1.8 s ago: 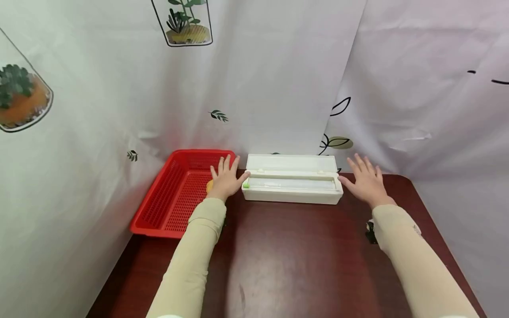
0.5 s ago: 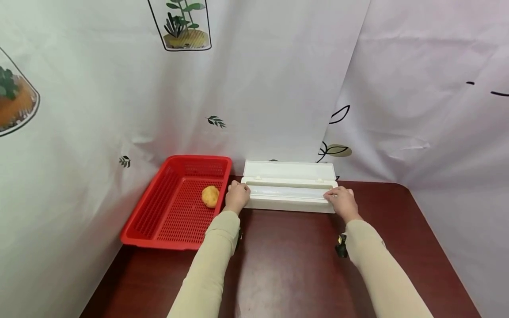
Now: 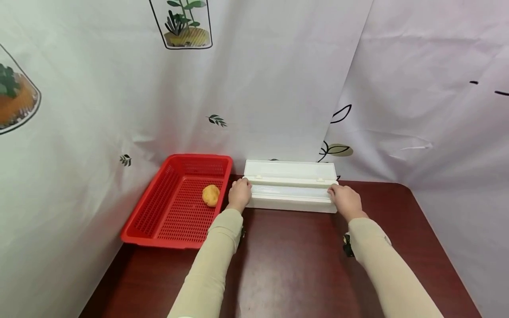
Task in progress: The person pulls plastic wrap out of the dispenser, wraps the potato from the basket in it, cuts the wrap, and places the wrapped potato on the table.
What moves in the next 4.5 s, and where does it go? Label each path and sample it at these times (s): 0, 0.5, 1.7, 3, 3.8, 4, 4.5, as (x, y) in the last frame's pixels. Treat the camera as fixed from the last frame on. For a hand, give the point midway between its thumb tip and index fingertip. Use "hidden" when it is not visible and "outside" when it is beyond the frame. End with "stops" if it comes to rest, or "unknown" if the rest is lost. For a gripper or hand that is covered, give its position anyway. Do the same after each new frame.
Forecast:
clear plastic wrap sheet: (289, 189) (290, 187) (292, 171) (292, 152) (294, 147) (295, 146) (297, 144)
left hand: (246, 186) (246, 179) (241, 153) (233, 119) (231, 105) (230, 103) (226, 98)
right hand: (329, 193) (331, 184) (338, 157) (352, 122) (364, 107) (368, 105) (378, 101)

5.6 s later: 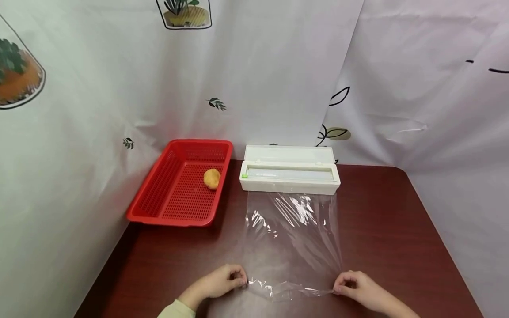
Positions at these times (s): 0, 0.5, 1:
clear plastic wrap sheet: (292, 241) (289, 228) (289, 227)
left hand: (242, 288) (243, 250) (245, 237)
right hand: (337, 295) (333, 258) (328, 253)

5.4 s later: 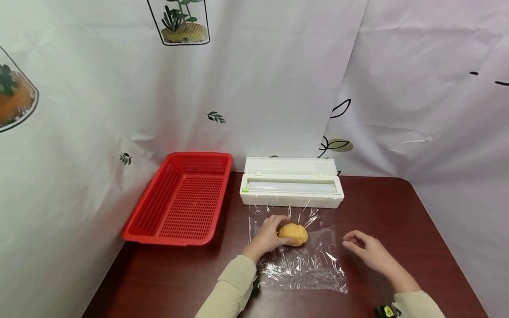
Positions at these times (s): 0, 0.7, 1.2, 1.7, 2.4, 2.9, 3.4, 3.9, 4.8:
clear plastic wrap sheet: (296, 246) (296, 246) (296, 246) (296, 246) (296, 246) (296, 246) (295, 248) (295, 231) (294, 227)
green cutter slider: (245, 190) (246, 190) hidden hidden (341, 193) stops
left hand: (286, 228) (244, 194) (242, 193) (243, 191) (243, 190) (250, 203) (247, 292) (250, 245) (256, 234)
right hand: (342, 241) (241, 190) (248, 194) (268, 194) (342, 196) (349, 246) (342, 300) (342, 255) (327, 241)

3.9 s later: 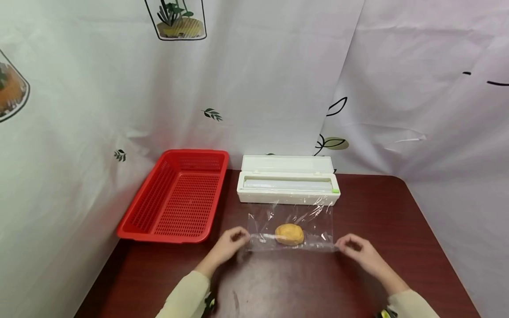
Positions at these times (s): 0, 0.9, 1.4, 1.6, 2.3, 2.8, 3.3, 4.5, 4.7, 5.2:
clear plastic wrap sheet: (290, 228) (290, 224) (290, 225) (290, 225) (290, 235) (290, 234) (291, 235) (290, 244) (290, 244) (292, 231)
left hand: (246, 241) (251, 231) (246, 196) (247, 196) (245, 236) (251, 240) (249, 232) (279, 234) (283, 236) (287, 234)
right hand: (337, 251) (322, 237) (329, 198) (327, 199) (329, 245) (319, 248) (330, 238) (297, 277) (296, 283) (298, 237)

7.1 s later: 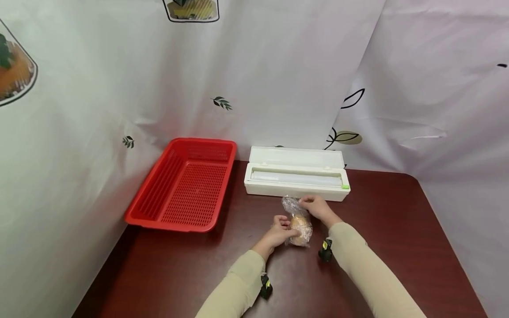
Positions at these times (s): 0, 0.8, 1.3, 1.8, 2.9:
yellow potato: (301, 231) (301, 231) (301, 230) (303, 232) (298, 221)
right hand: (296, 205) (306, 225) (309, 227) (312, 225) (309, 223)

